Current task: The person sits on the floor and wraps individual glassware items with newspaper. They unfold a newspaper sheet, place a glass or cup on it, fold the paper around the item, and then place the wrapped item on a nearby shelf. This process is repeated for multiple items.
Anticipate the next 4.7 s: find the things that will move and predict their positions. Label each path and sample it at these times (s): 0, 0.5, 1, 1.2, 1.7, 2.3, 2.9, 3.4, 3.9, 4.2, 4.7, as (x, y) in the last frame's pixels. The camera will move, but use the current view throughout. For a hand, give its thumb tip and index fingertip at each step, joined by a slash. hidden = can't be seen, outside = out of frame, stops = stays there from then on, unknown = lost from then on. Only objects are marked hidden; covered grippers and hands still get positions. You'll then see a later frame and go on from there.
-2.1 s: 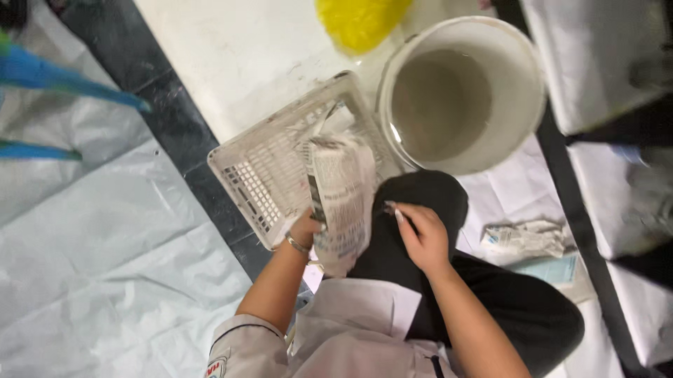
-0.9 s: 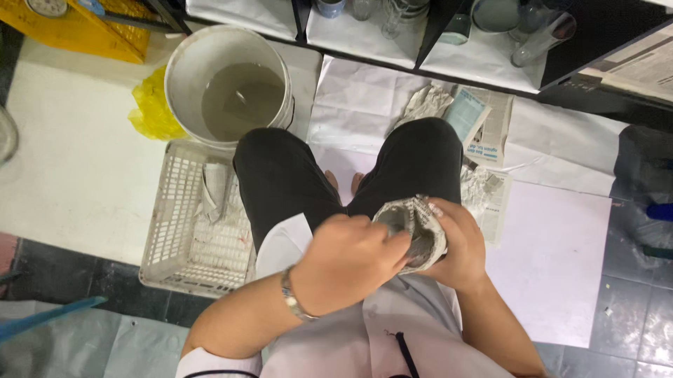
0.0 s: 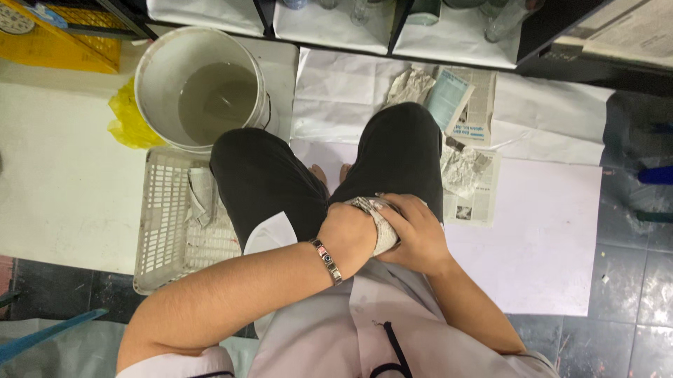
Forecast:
newspaper sheet with blue headlines: (379, 224) (384, 222) (379, 215) (379, 210) (388, 198) (394, 210) (365, 216) (299, 252) (248, 223) (259, 224) (298, 184)
tall clear drinking glass: hidden hidden hidden hidden hidden hidden (378, 245) (399, 235) (369, 236) (377, 236) (369, 234)
left hand: (374, 236)/(375, 230) (363, 229)/(362, 229) (359, 224)/(351, 219) (353, 229)/(344, 224) (326, 195)/(316, 167) (357, 225)/(331, 242) (307, 251)/(301, 246) (207, 277)/(201, 271) (346, 279)/(347, 248) (369, 275)/(362, 251) (353, 272)/(344, 259)
right hand: (372, 248)/(377, 204) (372, 243)/(395, 195) (375, 239)/(399, 187) (376, 233)/(402, 183) (391, 225)/(428, 166) (428, 207)/(401, 182) (446, 196)/(386, 168) (447, 225)/(406, 185) (400, 239)/(371, 194) (420, 244)/(368, 202) (407, 189)/(402, 187)

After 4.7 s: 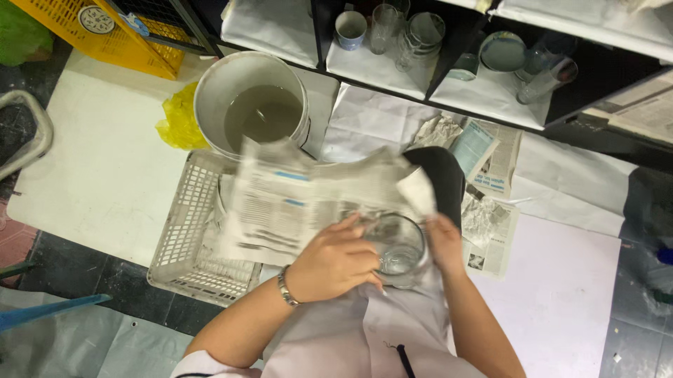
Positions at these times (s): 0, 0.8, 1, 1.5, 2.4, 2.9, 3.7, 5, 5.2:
newspaper sheet with blue headlines: (326, 202) (433, 203) (425, 190) (406, 199) (412, 188) (417, 184) (447, 261) (418, 230) (416, 228)
tall clear drinking glass: (395, 250) (264, 61) (268, 42) hidden hidden (285, 5) (285, 5) hidden hidden
left hand: (374, 285)/(368, 271) (270, 78)/(260, 77) (278, 57)/(266, 55) (275, 54)/(269, 46) (311, 81)/(308, 71) (468, 274)/(481, 242) (385, 321)/(371, 315) (330, 236)/(335, 241) (339, 235)/(344, 236)
right hand: (429, 222)/(424, 220) (492, 208)/(480, 206) (484, 200)/(475, 201) (483, 208)/(479, 209) (457, 216)/(462, 210) (489, 244)/(474, 239) (492, 304)/(518, 281) (468, 278)/(460, 274) (468, 268)/(457, 272)

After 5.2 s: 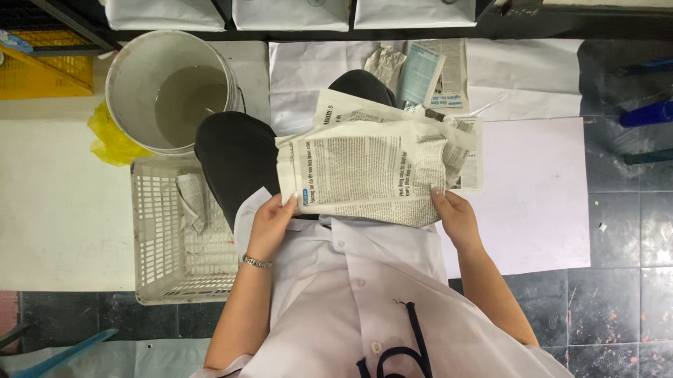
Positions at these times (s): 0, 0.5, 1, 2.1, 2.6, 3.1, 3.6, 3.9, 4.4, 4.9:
newspaper sheet with blue headlines: (373, 168) (375, 168) (378, 169) (372, 174) (369, 171) (365, 163) (362, 179) (362, 184) (408, 147) (389, 190)
left hand: (295, 198)/(302, 198) (304, 196)/(307, 200) (312, 197)/(309, 204) (314, 223)/(292, 176) (393, 222)/(395, 175) (386, 229)/(373, 175) (367, 199)/(337, 161) (325, 170)/(286, 145) (344, 193)/(348, 148) (355, 213)/(384, 207)
right hand: (436, 192)/(427, 199) (444, 186)/(434, 187) (456, 182)/(443, 183) (440, 145)/(438, 150) (436, 144)/(440, 143) (368, 189)/(364, 166) (406, 160)/(411, 148) (415, 169)/(419, 168) (454, 188)/(451, 174) (456, 213)/(487, 176)

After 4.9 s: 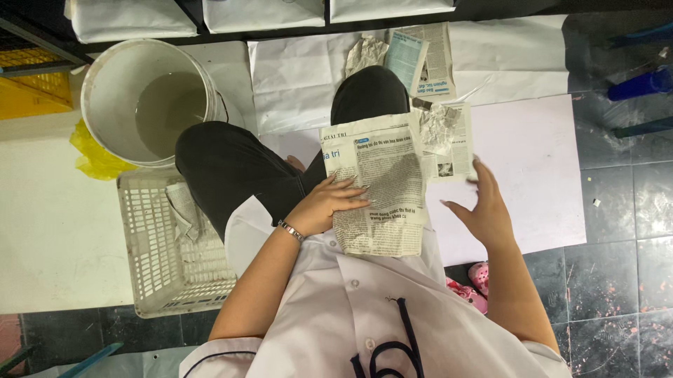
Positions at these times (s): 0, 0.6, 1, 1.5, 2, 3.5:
newspaper sheet with blue headlines: (375, 186) (370, 185) (375, 195) (376, 171) (368, 164) (372, 168)
left hand: (343, 211)/(371, 203) (353, 219)/(360, 196) (347, 212)/(353, 200) (329, 192)/(326, 205) (332, 192)/(324, 196) (351, 212)/(317, 167)
right hand: (443, 204)/(470, 165) (401, 213)/(412, 177) (415, 209)/(404, 194) (418, 184)/(424, 191) (409, 168)/(417, 174) (398, 160)/(424, 135)

